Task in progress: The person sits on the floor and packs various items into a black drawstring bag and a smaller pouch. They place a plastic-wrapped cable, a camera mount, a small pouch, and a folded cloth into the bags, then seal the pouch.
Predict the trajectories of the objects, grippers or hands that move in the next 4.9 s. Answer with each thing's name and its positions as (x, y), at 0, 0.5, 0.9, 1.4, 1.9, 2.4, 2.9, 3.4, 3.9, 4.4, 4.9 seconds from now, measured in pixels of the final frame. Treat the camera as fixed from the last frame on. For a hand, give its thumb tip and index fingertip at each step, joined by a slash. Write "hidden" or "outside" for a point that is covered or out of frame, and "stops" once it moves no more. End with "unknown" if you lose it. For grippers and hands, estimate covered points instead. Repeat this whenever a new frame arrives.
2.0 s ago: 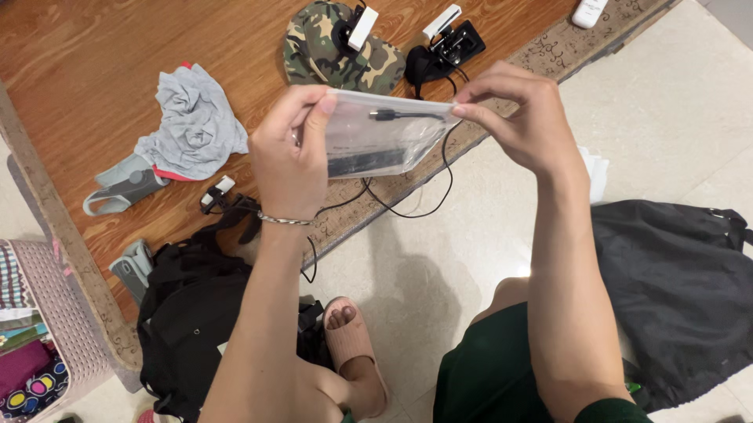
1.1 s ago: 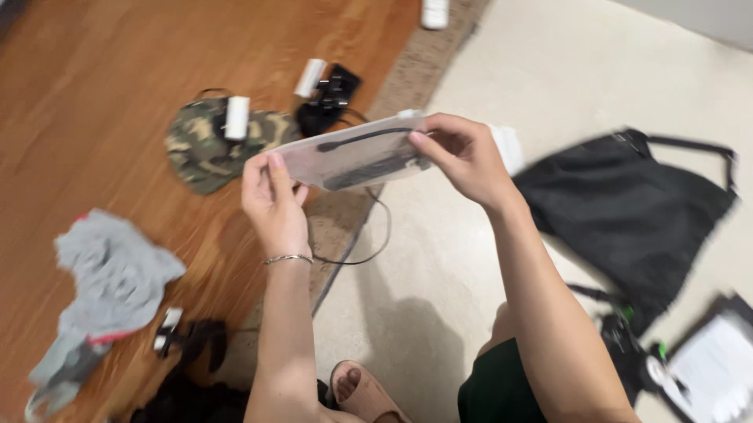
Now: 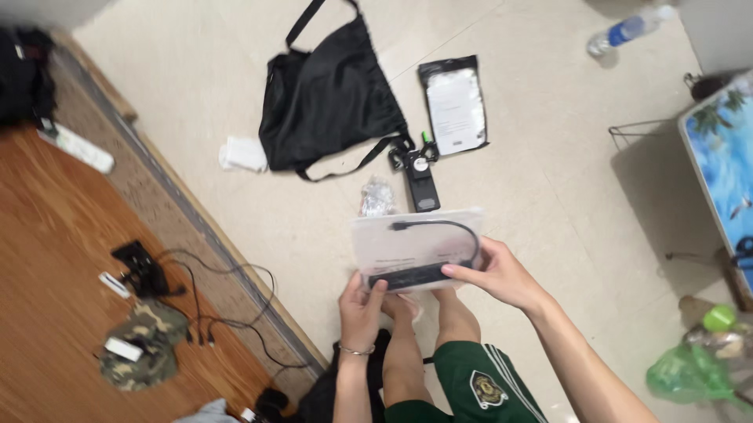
clear zip pouch with black cable hub: (418, 249) (629, 241) outside outside outside outside stops
left hand: (384, 280)/(382, 266) (515, 251)/(504, 215) (692, 188)/(681, 146) outside (745, 120)/(747, 83) (735, 116)/(735, 76) (620, 150)/(590, 117) (486, 244)/(448, 229) (422, 329)/(383, 328) (393, 359)/(361, 366) (347, 337)/(324, 343)
right hand: (447, 270)/(444, 249) (647, 276)/(648, 261) outside outside outside outside (639, 133)/(637, 122) (534, 194)/(523, 190) (421, 258)/(410, 260) (428, 254)/(424, 255) (391, 263)/(371, 255)

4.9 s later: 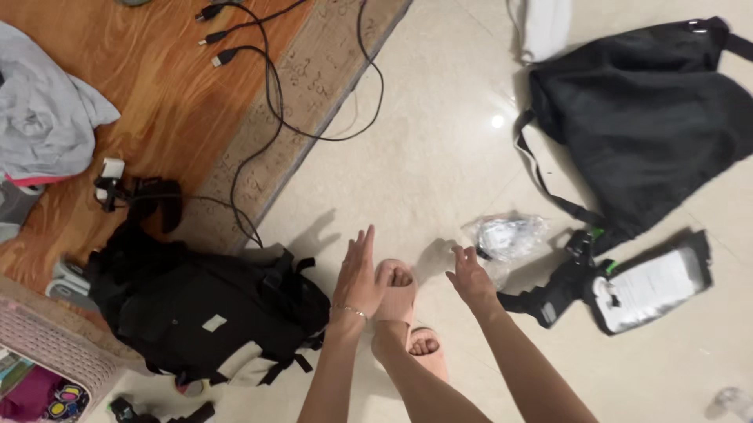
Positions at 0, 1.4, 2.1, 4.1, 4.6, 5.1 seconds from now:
left hand: (386, 257)/(369, 221) (628, 302)/(697, 290) outside outside (589, 398)/(635, 386) (477, 299)/(491, 267)
right hand: (449, 270)/(456, 244) outside outside outside outside (585, 276)/(577, 272)

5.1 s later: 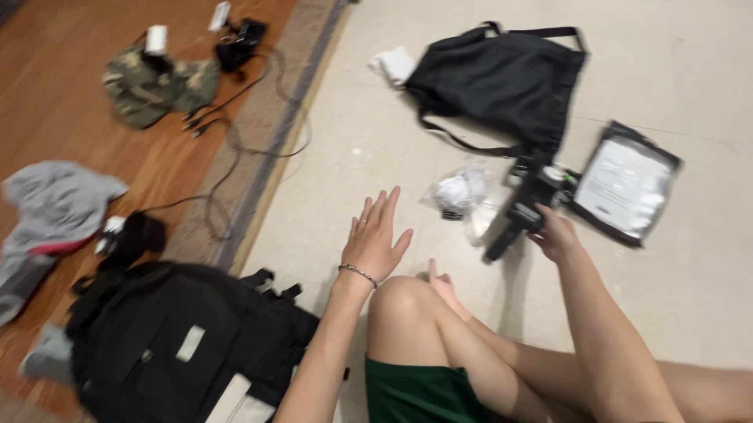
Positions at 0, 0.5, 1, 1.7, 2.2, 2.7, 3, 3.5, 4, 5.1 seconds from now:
black camera mount with green tips: (529, 206) (554, 197) (518, 171) (645, 109) (591, 145) (613, 157) (508, 142) (375, 177) (373, 190) (348, 207)
crumpled clear plastic bag of parts: (459, 190) (459, 190) (459, 190) (459, 190) (459, 190) (459, 190) (459, 190) (459, 190) (459, 190) (441, 221)
left hand: (411, 235)/(395, 190) (352, 248)/(325, 198) (277, 287)/(229, 235) (308, 242)/(274, 197) (474, 190)/(476, 151) (448, 181)/(445, 148) (380, 180)/(367, 142) (294, 221)/(264, 182) (252, 271)/(225, 243) (424, 260)/(422, 240)
right hand: (538, 206)/(533, 212) (553, 194)/(560, 194) (537, 150)/(540, 166) (648, 105)/(651, 120) (627, 132)/(621, 134) (652, 157)/(639, 157) (555, 128)/(542, 131) (401, 160)/(403, 168) (398, 175)/(396, 182) (459, 227)/(449, 205)

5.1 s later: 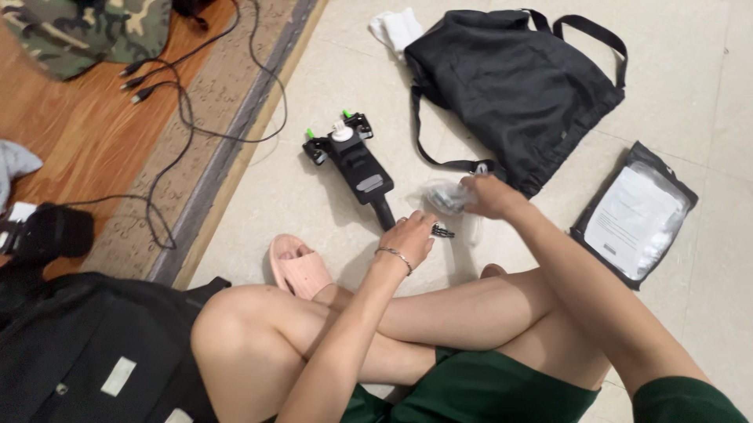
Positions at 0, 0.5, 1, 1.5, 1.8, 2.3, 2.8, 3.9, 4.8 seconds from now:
crumpled clear plastic bag of parts: (448, 196) (516, 155) (561, 141) (396, 164) (135, 249) outside outside hidden hidden
black backpack with white patches: (100, 352) (100, 352) (100, 352) (100, 352) (100, 352) (61, 383) outside (67, 367) (62, 388)
small black thumb screw: (442, 231) (452, 230) (450, 213) (365, 275) stops
left hand: (429, 240)/(431, 218) (440, 237)/(442, 226) (438, 221)/(438, 210) (351, 217)/(344, 194) (39, 325)/outside outside outside outside outside
right hand: (467, 207)/(461, 181) (534, 170)/(516, 150) (578, 151)/(549, 130) (446, 139)/(424, 118) (255, 156)/(229, 144) outside outside outside outside

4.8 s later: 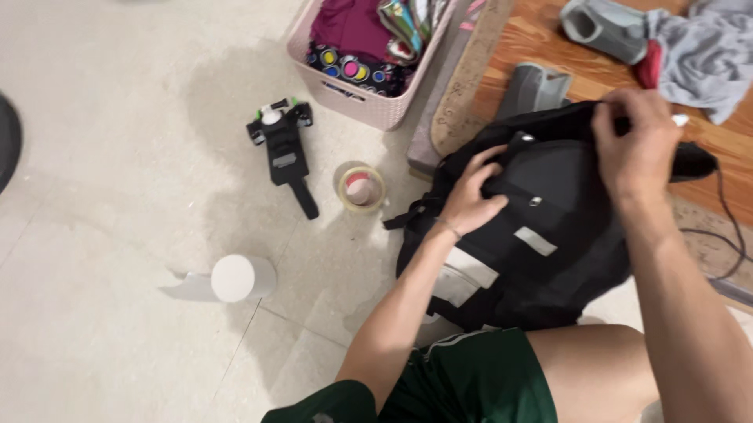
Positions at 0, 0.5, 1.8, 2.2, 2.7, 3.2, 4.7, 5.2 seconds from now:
black backpack with white patches: (529, 229) (506, 238) (546, 238) (534, 228) (544, 232) (573, 233) stops
gray wrist brace: (605, 28) (605, 28) (605, 28) (605, 28) (605, 28) (605, 28) (605, 28) (723, 165)
gray wrist brace: (535, 90) (535, 90) (535, 90) (535, 90) (535, 90) (535, 90) (574, 84) (677, 187)
left hand: (502, 195)/(502, 172) (474, 229)/(464, 178) (539, 200)/(526, 175) (531, 189)/(519, 165) (400, 227)/(389, 217) (530, 171)/(529, 146) (572, 86)/(598, 65) unknown
right hand: (608, 113)/(609, 109) (546, 110)/(553, 98) (595, 158)/(596, 121) (611, 151)/(597, 128) (645, 187)/(645, 163) outside outside outside

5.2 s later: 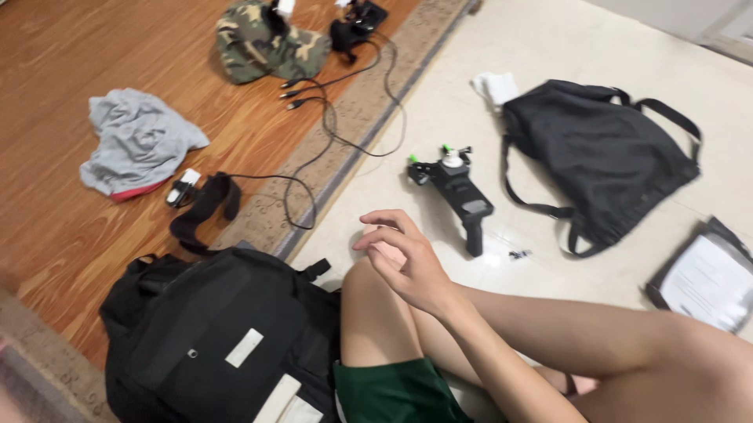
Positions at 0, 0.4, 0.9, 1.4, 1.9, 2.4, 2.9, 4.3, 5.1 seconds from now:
gray wrist brace: (168, 234) (391, 260) outside outside outside outside outside stops
gray wrist brace: (218, 233) (397, 243) outside outside outside outside outside stops
flat white printed packet: (708, 282) (708, 282) (708, 282) (708, 282) (708, 282) (708, 282) (708, 282) (738, 331) outside
black-edged silver zip pouch: (708, 276) (708, 276) (708, 276) (708, 276) (708, 276) (708, 276) (716, 336) (704, 334) (669, 314)
black drawstring bag: (600, 159) (600, 159) (600, 159) (600, 159) (600, 159) (600, 159) (600, 159) (600, 159) (578, 184)
right hand: (373, 253)/(360, 250) (476, 272)/(472, 255) outside outside outside outside (747, 379)/outside (746, 357)/(741, 358) outside

